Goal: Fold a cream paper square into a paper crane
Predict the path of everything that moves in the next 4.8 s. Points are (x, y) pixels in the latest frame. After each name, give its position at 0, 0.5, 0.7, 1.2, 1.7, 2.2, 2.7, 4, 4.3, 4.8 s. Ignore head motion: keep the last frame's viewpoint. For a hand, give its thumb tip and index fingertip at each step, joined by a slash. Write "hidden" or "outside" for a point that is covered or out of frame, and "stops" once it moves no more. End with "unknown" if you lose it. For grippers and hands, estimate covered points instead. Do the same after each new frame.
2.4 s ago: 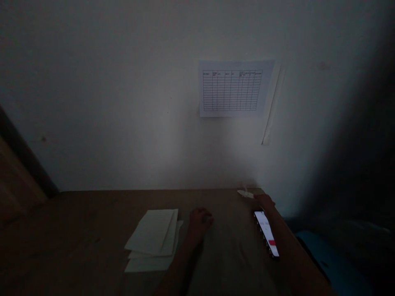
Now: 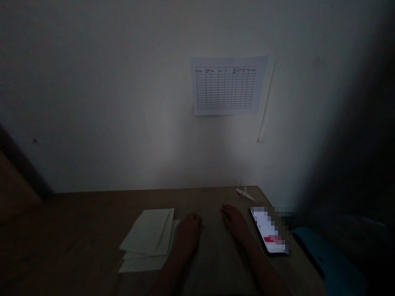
cream paper square: (147, 230) (147, 231) (145, 231) (148, 227) (170, 222) (204, 215) (208, 215) (213, 223) stops
left hand: (200, 225)/(202, 223) (163, 222)/(159, 218) (161, 225)/(161, 226) (160, 221)/(163, 225) (181, 217)/(181, 220) (213, 227)/(215, 226) (210, 220)/(209, 209) (204, 227)/(205, 213) (203, 230)/(207, 222) (208, 247)/(209, 225)
right hand: (224, 216)/(220, 209) (225, 215)/(220, 210) (225, 215)/(220, 209) (225, 216)/(221, 210) (225, 215)/(221, 210) (226, 212)/(222, 206) (224, 221)/(216, 214) (228, 222)/(223, 215) (231, 223)/(226, 222) (228, 236)/(223, 224)

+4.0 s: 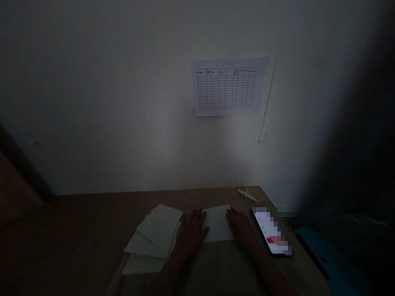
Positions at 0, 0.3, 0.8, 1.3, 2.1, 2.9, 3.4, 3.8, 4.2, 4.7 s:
left hand: (206, 228)/(206, 214) (205, 231)/(208, 223) (210, 248)/(211, 226) (210, 245)/(212, 228) (206, 226)/(206, 229) (206, 227)/(209, 223) (206, 225)/(209, 221) stops
right hand: (230, 223)/(225, 215) (232, 224)/(228, 223) (230, 237)/(225, 225) (226, 242)/(224, 227) (230, 219)/(229, 217) (230, 222)/(229, 223) (230, 222)/(228, 221) (230, 221)/(229, 217) stops

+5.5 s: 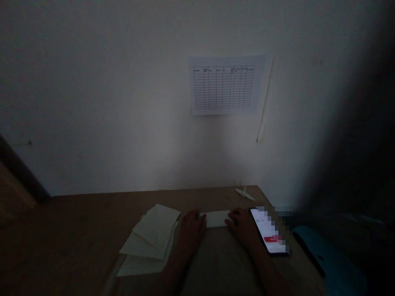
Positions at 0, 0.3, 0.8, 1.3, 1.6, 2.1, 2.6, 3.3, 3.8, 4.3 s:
left hand: (202, 221)/(205, 216) (206, 228)/(216, 224) (211, 225)/(215, 223) (214, 224)/(214, 223) (215, 225)/(214, 222) (207, 228)/(212, 221) (196, 228)/(204, 220) (199, 227)/(204, 221) (214, 227)/(208, 212) (210, 229)/(206, 212)
right hand: (227, 220)/(228, 217) (228, 221)/(228, 216) (228, 221)/(229, 217) (223, 224)/(221, 222) (222, 225)/(221, 221) (223, 228)/(220, 218) (229, 227)/(222, 219) (233, 225)/(225, 221) (220, 227)/(224, 218) (227, 229)/(224, 217)

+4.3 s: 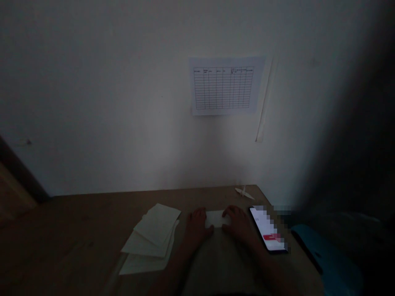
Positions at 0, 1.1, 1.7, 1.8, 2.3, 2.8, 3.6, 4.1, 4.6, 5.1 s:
left hand: (211, 228)/(206, 211) (196, 231)/(205, 219) (215, 226)/(209, 215) (216, 226)/(209, 214) (213, 227)/(209, 214) (205, 229)/(206, 219) (196, 230)/(205, 218) (203, 230)/(204, 215) stops
right hand: (227, 228)/(224, 216) (237, 223)/(225, 217) (220, 226)/(225, 217) (220, 226)/(225, 217) (223, 227)/(225, 218) (229, 226)/(226, 217) (237, 224)/(227, 217) (230, 226)/(226, 213) (231, 226)/(227, 209) (231, 226)/(228, 206)

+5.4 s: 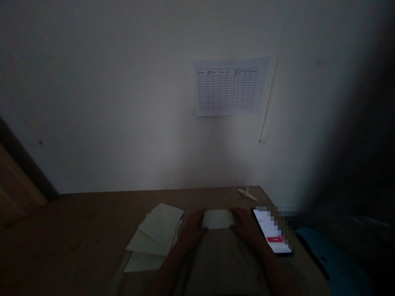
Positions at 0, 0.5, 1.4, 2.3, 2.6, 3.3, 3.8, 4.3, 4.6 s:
left hand: (203, 230)/(205, 212) (203, 221)/(211, 225) (211, 240)/(211, 218) (213, 243)/(212, 221) (215, 249)/(214, 222) (210, 228)/(212, 226) (208, 225)/(211, 215) (209, 229)/(212, 221) (209, 224)/(212, 218)
right hand: (233, 227)/(229, 210) (236, 212)/(229, 219) (226, 228)/(221, 216) (228, 229)/(223, 221) (229, 229)/(223, 225) (227, 234)/(226, 220) (229, 220)/(228, 207) (226, 227)/(223, 224) (224, 227)/(220, 219)

